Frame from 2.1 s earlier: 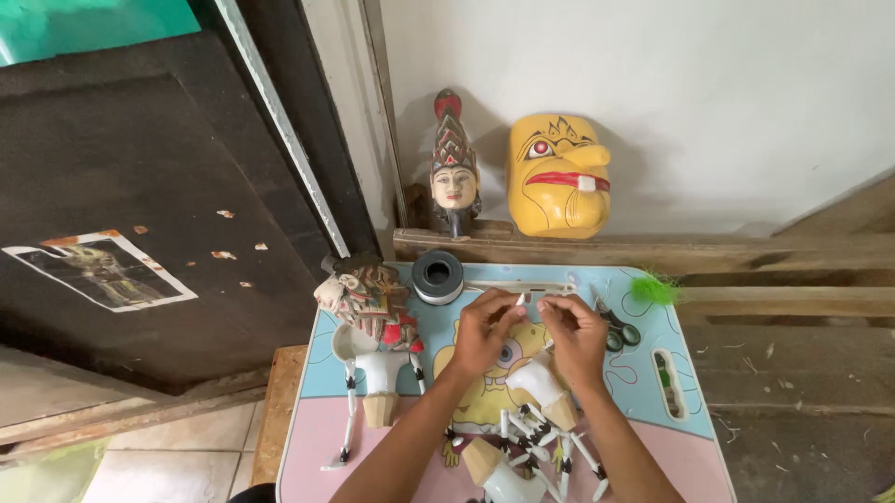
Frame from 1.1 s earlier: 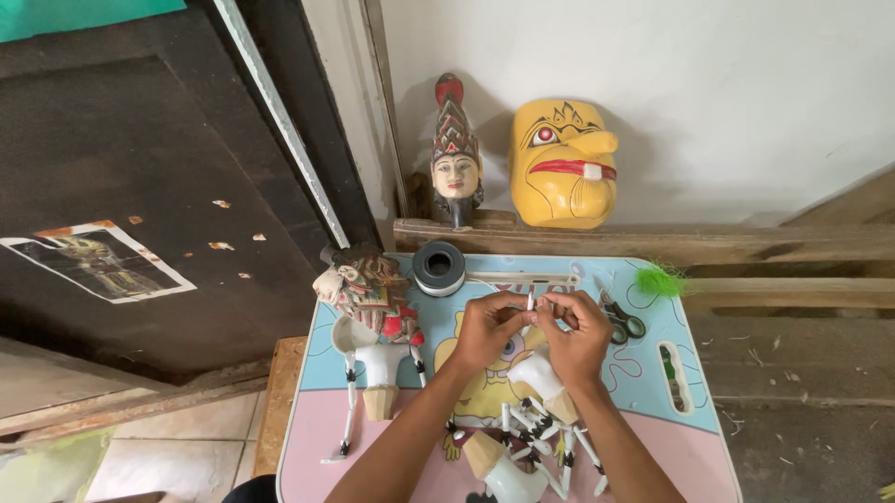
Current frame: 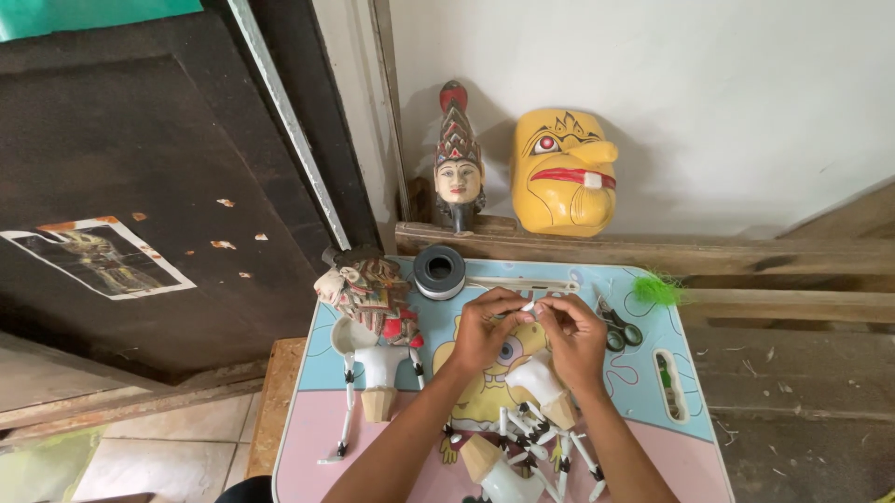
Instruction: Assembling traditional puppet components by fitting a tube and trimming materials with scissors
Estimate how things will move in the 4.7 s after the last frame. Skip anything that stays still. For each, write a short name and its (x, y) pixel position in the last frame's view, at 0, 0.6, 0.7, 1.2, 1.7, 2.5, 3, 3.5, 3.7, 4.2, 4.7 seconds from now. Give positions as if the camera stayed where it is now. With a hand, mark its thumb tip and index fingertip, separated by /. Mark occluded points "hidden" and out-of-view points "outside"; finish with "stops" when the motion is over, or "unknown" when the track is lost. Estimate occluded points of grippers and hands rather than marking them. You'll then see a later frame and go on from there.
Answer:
left hand: (534, 315)/(535, 303) (536, 314)/(537, 302) (536, 315)/(537, 303) (536, 317)/(536, 304) (525, 308)/(528, 298) (523, 306)/(526, 308) (502, 304)/(509, 298) (530, 316)/(536, 307) (529, 317)/(536, 305) (525, 310)/(534, 306) (524, 309)/(527, 308)

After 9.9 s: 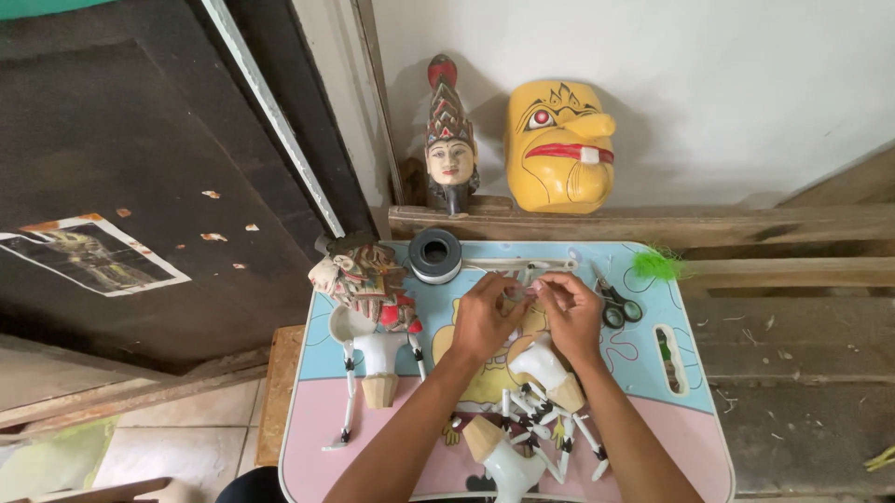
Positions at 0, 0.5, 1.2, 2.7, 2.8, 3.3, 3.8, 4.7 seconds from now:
left hand: (527, 300)/(518, 286) (523, 284)/(522, 310) (510, 280)/(507, 290) (523, 298)/(523, 297) stops
right hand: (537, 285)/(539, 281) (527, 290)/(527, 285) (520, 296)/(520, 294) (535, 296)/(529, 292) (535, 298)/(529, 295) (535, 291)/(530, 287) stops

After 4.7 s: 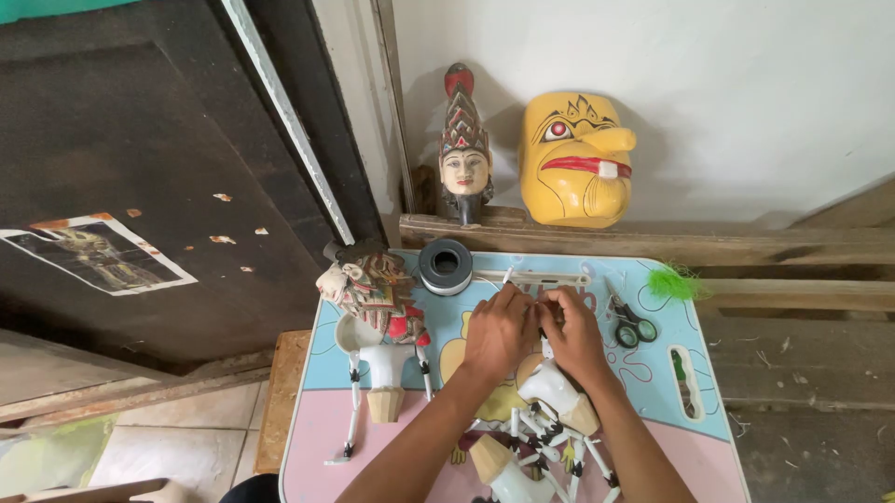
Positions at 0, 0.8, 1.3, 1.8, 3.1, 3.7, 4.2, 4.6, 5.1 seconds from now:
left hand: (531, 309)/(531, 308) (529, 307)/(527, 300) (529, 309)/(534, 307) (532, 309)/(532, 306) (512, 290)/(518, 291) (516, 292)/(520, 294) (503, 291)/(510, 295) (521, 293)/(522, 287) (529, 307)/(527, 314)
right hand: (540, 306)/(539, 300) (546, 305)/(541, 303) (545, 303)/(541, 301) (542, 306)/(540, 303) (540, 313)/(540, 310) (533, 323)/(532, 302) (532, 315)/(528, 312) (538, 314)/(537, 309) (540, 312)/(534, 308)

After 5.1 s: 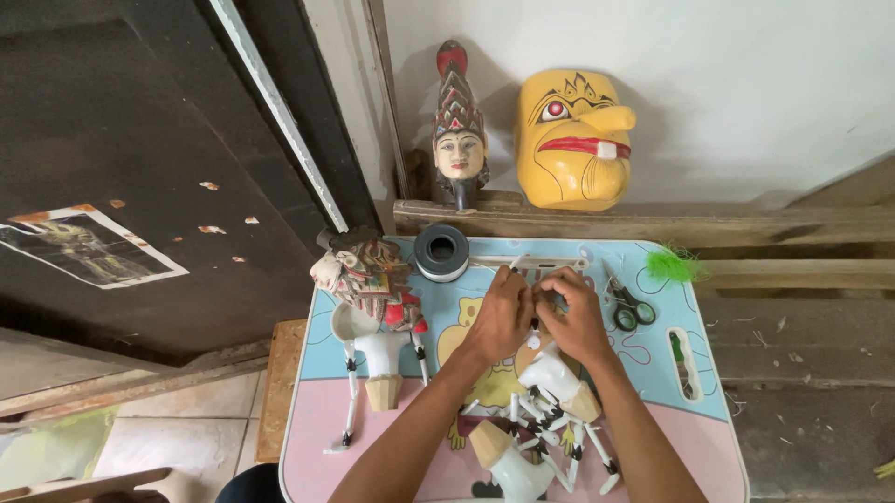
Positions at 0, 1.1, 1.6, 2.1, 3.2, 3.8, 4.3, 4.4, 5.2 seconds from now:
white jointed puppet arm with black bands: (531, 299) (541, 292) (540, 293) (542, 298) (544, 295) (540, 295) (540, 286) (540, 286) (528, 280)
left hand: (527, 293)/(525, 300) (519, 281)/(519, 282) (530, 286)/(531, 286) (534, 290)/(534, 287) (554, 304)/(536, 256) (516, 285)/(515, 288) (536, 293)/(532, 279) (539, 292)/(533, 283) (540, 292)/(534, 265)
right hand: (538, 298)/(532, 294) (543, 298)/(545, 286) (537, 289)/(534, 280) (540, 285)/(535, 281) (576, 277)/(569, 274) (538, 293)/(533, 286) (556, 283)/(553, 274) (553, 282)/(549, 276) (547, 286)/(550, 279)

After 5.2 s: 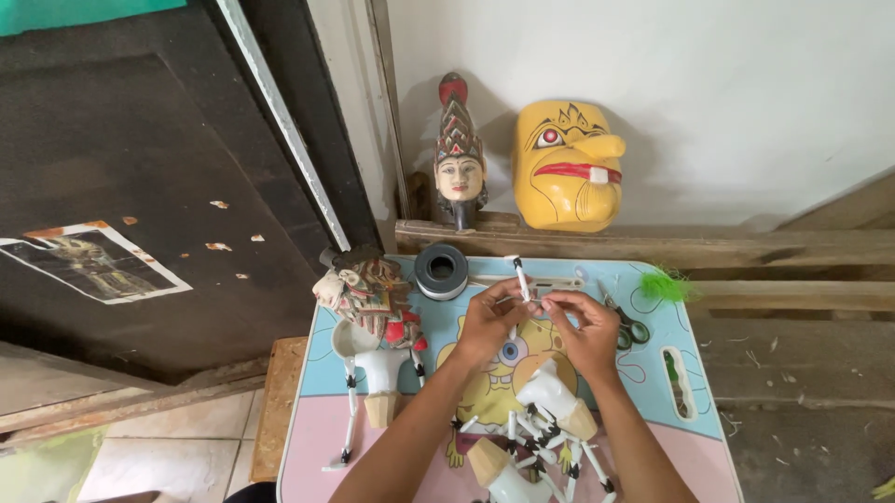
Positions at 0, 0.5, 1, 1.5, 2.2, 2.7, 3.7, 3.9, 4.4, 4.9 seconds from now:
black-handled scissors: (625, 324) (625, 324) (625, 324) (624, 314) (583, 316) (540, 326) (538, 330) stops
left hand: (537, 309)/(532, 282) (534, 308)/(527, 302) (528, 297)/(519, 292) (532, 297)/(521, 290) (524, 294)/(517, 293) (526, 293)/(517, 293) (527, 295)/(519, 297) stops
right hand: (544, 303)/(547, 295) (548, 303)/(548, 295) (632, 313)/(632, 296) (620, 337)/(631, 308) (575, 335)/(603, 268) (535, 351)/(548, 278) (538, 354)/(535, 293) stops

